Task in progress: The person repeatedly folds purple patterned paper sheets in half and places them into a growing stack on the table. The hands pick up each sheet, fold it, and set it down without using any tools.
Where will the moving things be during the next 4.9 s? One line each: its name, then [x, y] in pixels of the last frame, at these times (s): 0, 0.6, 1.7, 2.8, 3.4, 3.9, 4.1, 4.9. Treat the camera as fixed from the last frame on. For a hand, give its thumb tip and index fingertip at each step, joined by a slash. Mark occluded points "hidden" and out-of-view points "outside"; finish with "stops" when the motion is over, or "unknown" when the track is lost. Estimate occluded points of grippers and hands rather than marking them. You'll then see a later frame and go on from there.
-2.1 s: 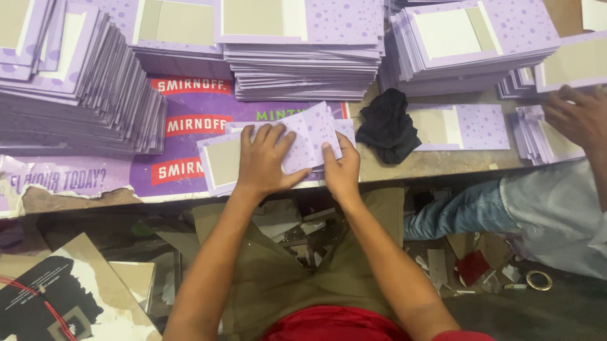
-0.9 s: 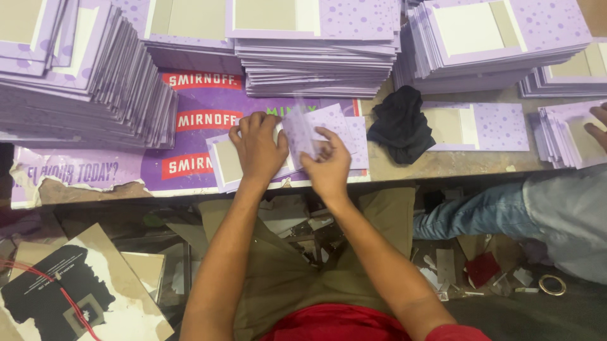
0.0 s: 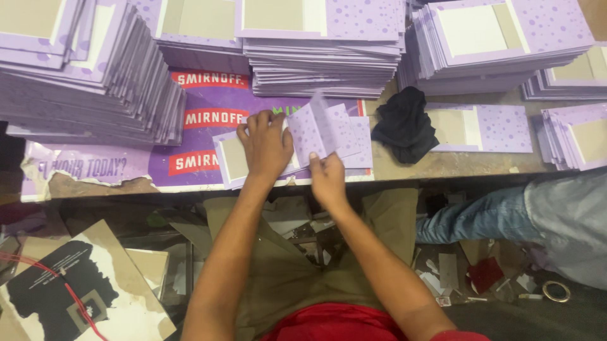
purple dotted paper sheet: [281, 146] [287, 149] [266, 148] outside [338, 12] stops
purple dotted paper sheet: hidden hidden [299, 144] [301, 145] [291, 142] [286, 150] [287, 154] [282, 155]
left hand: [286, 133]/[279, 116] [294, 163]/[295, 159] [303, 176]/[299, 143] outside [332, 125]/[322, 103] [326, 178]/[316, 126] [331, 181]/[325, 134] [326, 168]/[314, 130]
right hand: [309, 155]/[309, 143] [364, 140]/[336, 132] [275, 171]/[289, 130] [323, 156]/[326, 147] [327, 152]/[329, 145] [328, 144]/[355, 123] [332, 143]/[352, 127] [331, 168]/[348, 158]

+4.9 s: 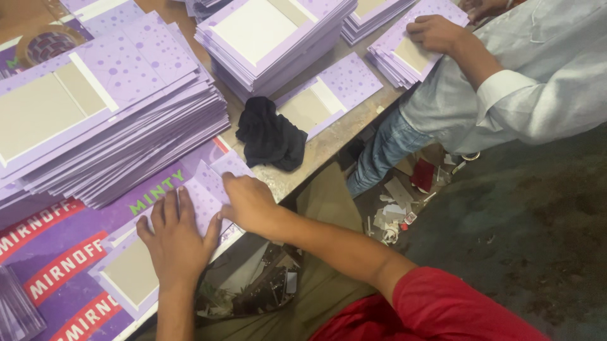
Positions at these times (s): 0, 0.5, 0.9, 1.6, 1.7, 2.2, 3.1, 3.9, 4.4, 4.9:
left hand: [217, 217]/[180, 192] [231, 225]/[181, 190] [232, 223]/[182, 191] [229, 224]/[181, 192] [230, 224]/[182, 191] [230, 222]/[183, 190] [191, 209]/[177, 187] [173, 218]/[151, 199] [181, 215]/[146, 200] [176, 212]/[124, 211]
right hand: [223, 213]/[232, 191] [188, 183]/[204, 166] [218, 204]/[224, 178] [228, 216]/[229, 192] [222, 210]/[228, 191] [192, 188]/[213, 172] [203, 185]/[221, 173] [177, 205]/[178, 192] [183, 238]/[175, 208] [194, 240]/[177, 210]

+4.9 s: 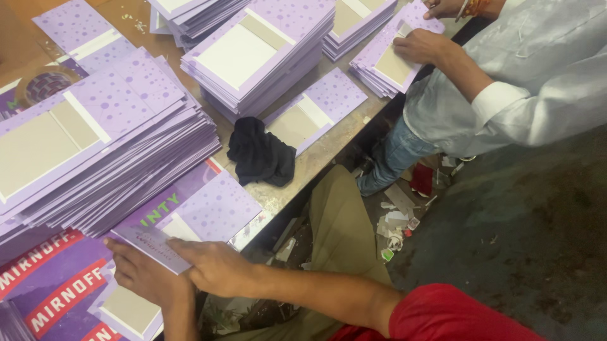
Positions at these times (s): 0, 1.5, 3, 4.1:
purple dotted paper sheet: [152, 260] [157, 254] [138, 276] [133, 280]
left hand: [169, 239]/[116, 242] [182, 248]/[112, 247] [163, 282]/[157, 246] [187, 274]/[176, 252]
right hand: [187, 266]/[169, 237] [185, 246]/[176, 234] [207, 194]/[178, 206] [190, 235]/[191, 224]

